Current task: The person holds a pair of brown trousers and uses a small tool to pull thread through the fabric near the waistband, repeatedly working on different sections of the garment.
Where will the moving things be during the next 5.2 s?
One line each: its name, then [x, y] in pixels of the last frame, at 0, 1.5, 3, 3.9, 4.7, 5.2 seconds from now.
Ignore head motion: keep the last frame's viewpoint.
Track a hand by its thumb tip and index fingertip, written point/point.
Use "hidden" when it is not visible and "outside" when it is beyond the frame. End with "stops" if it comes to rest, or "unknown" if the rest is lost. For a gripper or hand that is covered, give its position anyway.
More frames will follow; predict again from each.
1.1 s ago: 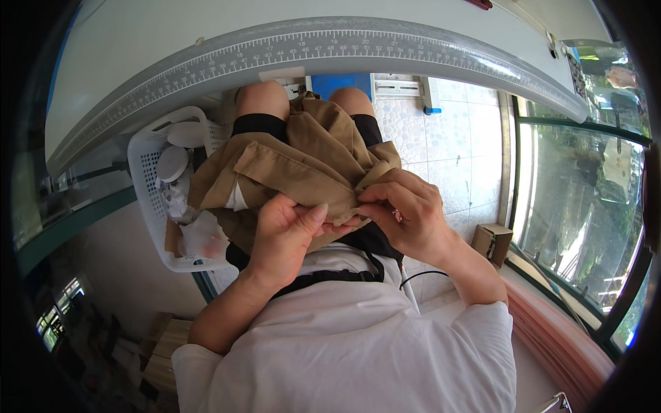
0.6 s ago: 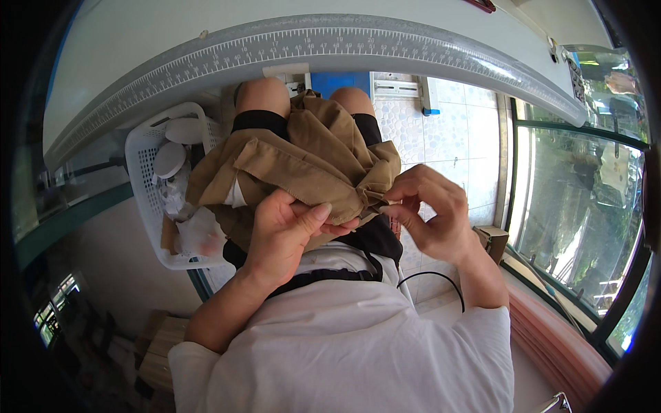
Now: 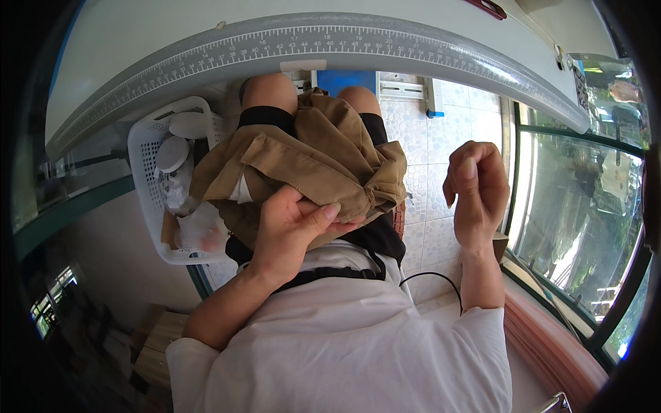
brown trousers: [305, 170] [305, 171] [302, 168] [323, 183] [311, 178] [305, 175]
left hand: [336, 204]/[341, 190] [337, 204]/[341, 189] [336, 209]/[349, 206] [346, 171]/[339, 174] [259, 154]/[259, 154] [260, 164]/[266, 157]
right hand: [446, 167]/[441, 177] [377, 215]/[389, 207] [372, 211]/[385, 191] [402, 152]/[398, 157] [386, 163]/[387, 178] [376, 202]/[377, 173]

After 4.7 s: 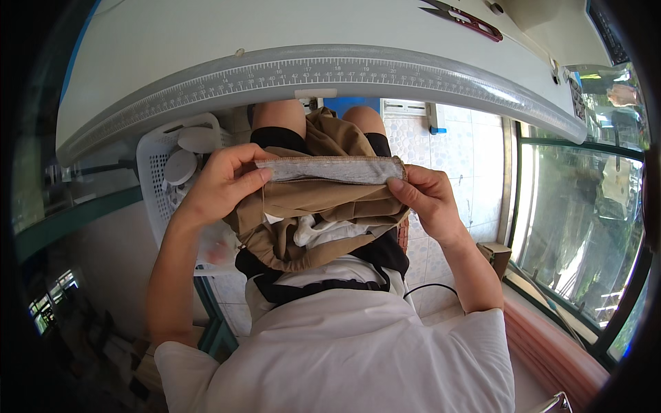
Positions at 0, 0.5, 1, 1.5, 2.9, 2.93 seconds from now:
brown trousers: [320, 196] [315, 194] [307, 188] [209, 394] [77, 73] [82, 64]
left hand: [272, 174]/[271, 174] [273, 183]/[279, 177] [275, 201]/[290, 207] [133, 343]/[136, 327] [125, 59]/[106, 51] [133, 51]/[113, 44]
right hand: [390, 182]/[391, 196] [381, 218]/[381, 191] [350, 228]/[347, 195] outside unknown

